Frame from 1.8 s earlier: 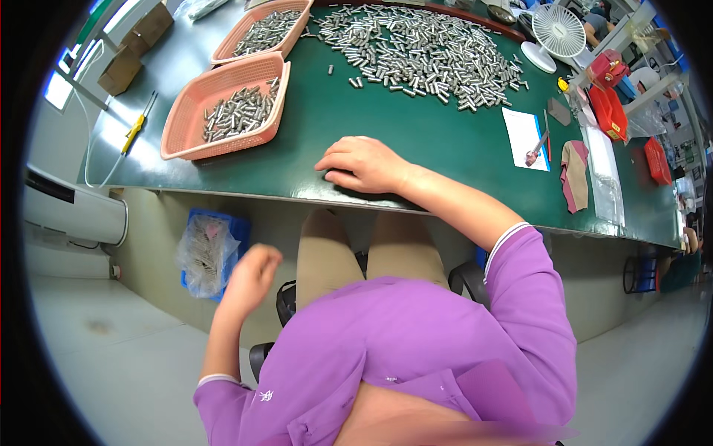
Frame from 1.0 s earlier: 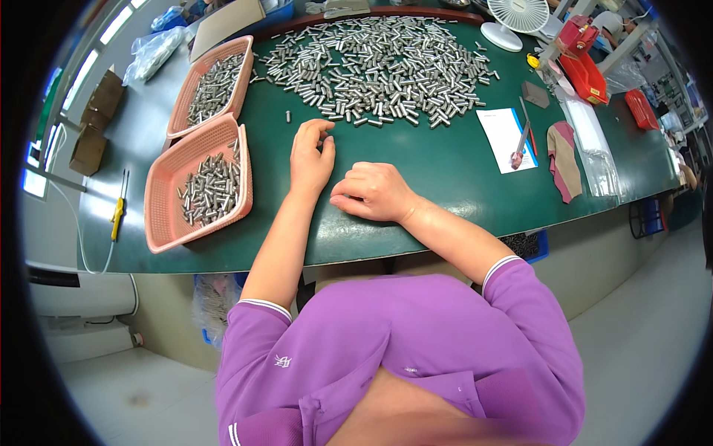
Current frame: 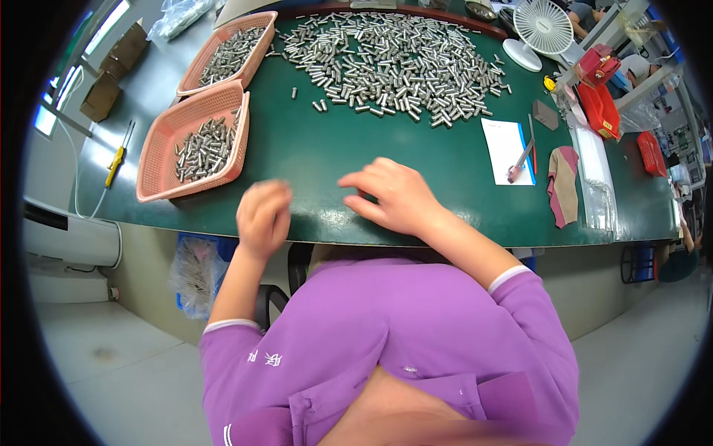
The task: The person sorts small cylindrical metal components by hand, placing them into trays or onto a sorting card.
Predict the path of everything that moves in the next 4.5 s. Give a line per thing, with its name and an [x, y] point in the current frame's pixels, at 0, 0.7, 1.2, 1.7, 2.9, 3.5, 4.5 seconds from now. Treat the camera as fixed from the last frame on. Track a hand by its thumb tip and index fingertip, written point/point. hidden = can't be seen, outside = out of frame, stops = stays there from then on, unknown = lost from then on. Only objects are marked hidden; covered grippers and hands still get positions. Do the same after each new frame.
left hand: [282, 200]/[287, 194] [265, 317]/[268, 299] [265, 312]/[266, 298] [309, 192]/[307, 153] [302, 161]/[299, 138] [309, 167]/[301, 140] [375, 132]/[383, 97]
right hand: [350, 199]/[348, 186] [477, 289]/[475, 280] [475, 285]/[473, 277] [486, 295]/[482, 279] [487, 282]/[480, 271] [490, 285]/[483, 276] [405, 126]/[401, 113]

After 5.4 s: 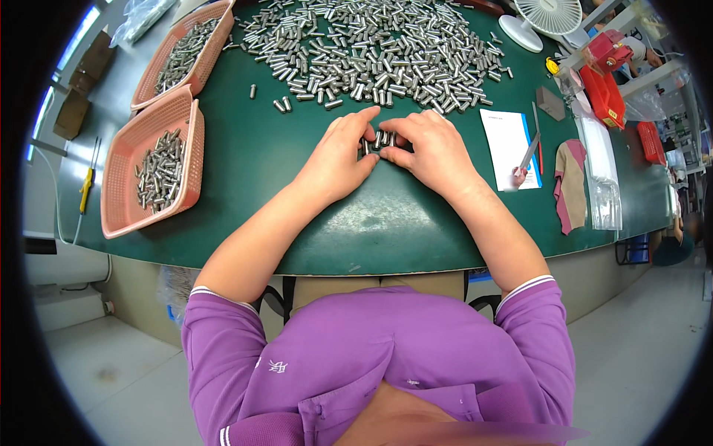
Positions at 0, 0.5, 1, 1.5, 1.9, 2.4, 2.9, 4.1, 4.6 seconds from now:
small bunch of metal cylinders: [380, 142] [377, 141] [372, 143] [381, 143] [385, 151] [385, 152] [379, 151] [387, 152] [393, 152]
left hand: [369, 159]/[376, 109] [373, 158]/[380, 111] [376, 156]/[382, 130] [374, 157]/[384, 118] [376, 167]/[388, 121] [364, 167]/[384, 111] [345, 141]/[364, 99] [352, 141]/[371, 103] [362, 142]/[375, 107]
right hand: [388, 153]/[388, 128] [412, 129]/[411, 105] [432, 121]/[427, 111] [396, 158]/[397, 136] [402, 163]/[398, 140] [405, 165]/[399, 133] [418, 155]/[393, 129] [427, 141]/[402, 122] unknown

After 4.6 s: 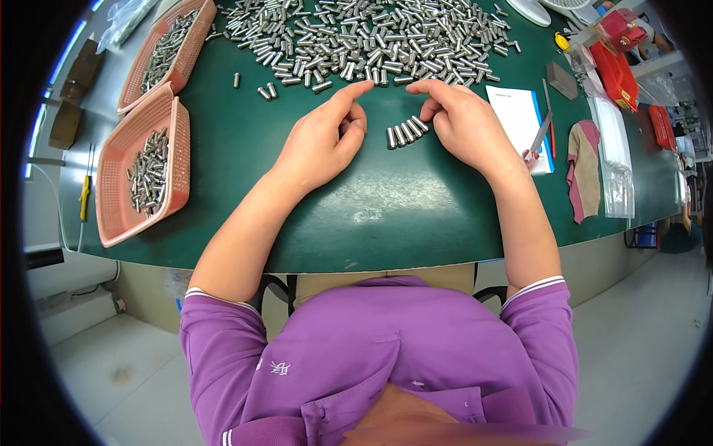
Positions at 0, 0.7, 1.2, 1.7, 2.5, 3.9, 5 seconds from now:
small bunch of metal cylinders: [391, 135] [400, 134] [374, 137] stops
left hand: [356, 126]/[368, 87] [351, 101]/[359, 91] [344, 111]/[357, 87] [357, 119]/[347, 73] [367, 119]/[341, 77] [367, 121]/[346, 76] [363, 128]/[362, 86]

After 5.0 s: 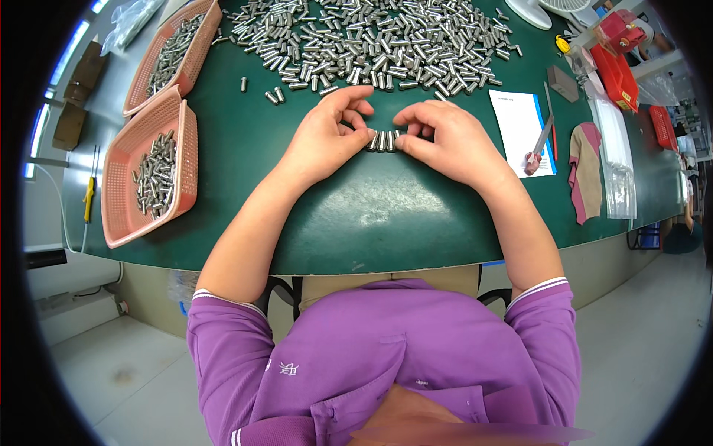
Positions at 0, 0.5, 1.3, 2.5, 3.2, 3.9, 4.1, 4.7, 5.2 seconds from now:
thin metal file with red handle: [553, 120] [553, 120] [553, 120] [551, 118] [571, 119] [425, 96] [417, 111] [389, 112] [417, 111]
single metal cylinder: hidden hidden [377, 127] [373, 106] [378, 100] [374, 105] stops
left hand: [370, 132]/[368, 91] [359, 157]/[376, 106] [369, 145]/[380, 89] [374, 118]/[376, 93] [377, 110]/[379, 84] [375, 118]/[374, 91] stops
right hand: [408, 139]/[405, 122] [401, 155]/[396, 126] [409, 151]/[400, 120] [544, 135]/[551, 136] [572, 138]/[575, 131] [443, 100]/[437, 103] [434, 111]/[436, 112] [408, 113]/[420, 121] [430, 111]/[442, 117]

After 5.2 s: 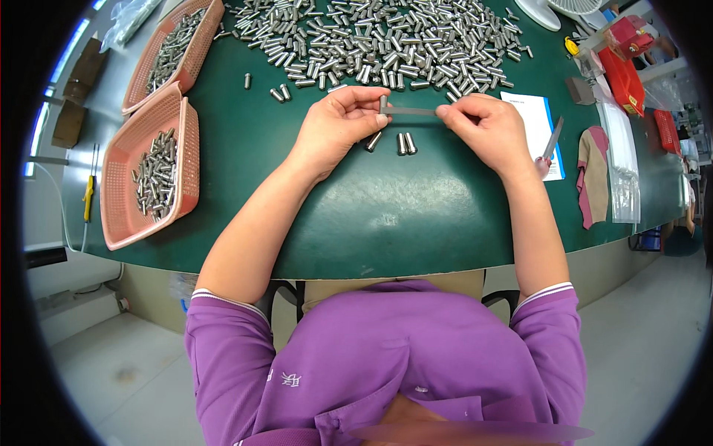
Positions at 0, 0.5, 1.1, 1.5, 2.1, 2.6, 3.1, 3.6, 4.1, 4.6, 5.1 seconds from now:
thin metal file with red handle: [429, 111] [401, 111] [444, 110] [401, 111] [485, 89] [522, 90] [525, 100] stops
small bunch of metal cylinders: [394, 143] [394, 143] [394, 143] [394, 143] [394, 143] [394, 143] [389, 141] [400, 144] [407, 147] [426, 145] [419, 147]
single metal cylinder: [383, 105] [385, 105] [382, 104] [387, 105] [385, 103] [352, 103] [365, 135] hidden hidden hidden hidden
left hand: [385, 118]/[385, 92] [386, 120]/[385, 94] [385, 116]/[384, 91] [387, 120]/[386, 94] [385, 115]/[386, 92] [346, 114]/[356, 93] [363, 155]/[377, 125] [386, 160]/[398, 127] [392, 168]/[408, 104] [379, 150]/[412, 98] [368, 140]/[395, 92]
right hand: [441, 111]/[452, 117] [420, 111]/[430, 118] [453, 113]/[461, 120] [419, 111]/[431, 116] [492, 86]/[496, 99] [527, 99]/[529, 82] [414, 162]/[415, 128] [412, 160]/[413, 135] [431, 163]/[422, 124] [466, 134]/[440, 106] [462, 135]/[435, 109]

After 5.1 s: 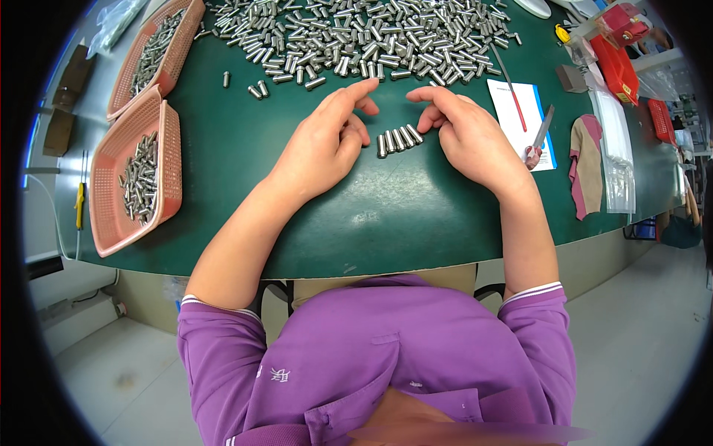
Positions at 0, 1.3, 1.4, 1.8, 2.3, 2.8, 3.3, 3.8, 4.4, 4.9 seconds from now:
small bunch of metal cylinders: [399, 139] [378, 142] [381, 142] [389, 142] [387, 141] [389, 144] stops
left hand: [348, 134]/[374, 83] [343, 120]/[361, 78] [351, 129]/[365, 79] [366, 162]/[384, 88] [374, 150]/[374, 90] [376, 158]/[380, 98] [378, 161]/[382, 102] [379, 156]/[382, 107] [380, 161]/[383, 100] [378, 157]/[374, 96]
right hand: [446, 126]/[417, 100] [416, 144]/[399, 119] [413, 149]/[399, 121] [406, 156]/[401, 127] [400, 149]/[398, 129] [401, 156]/[397, 128] [400, 157]/[395, 127] [399, 156]/[400, 136] [394, 161]/[395, 138] [391, 159]/[387, 120]

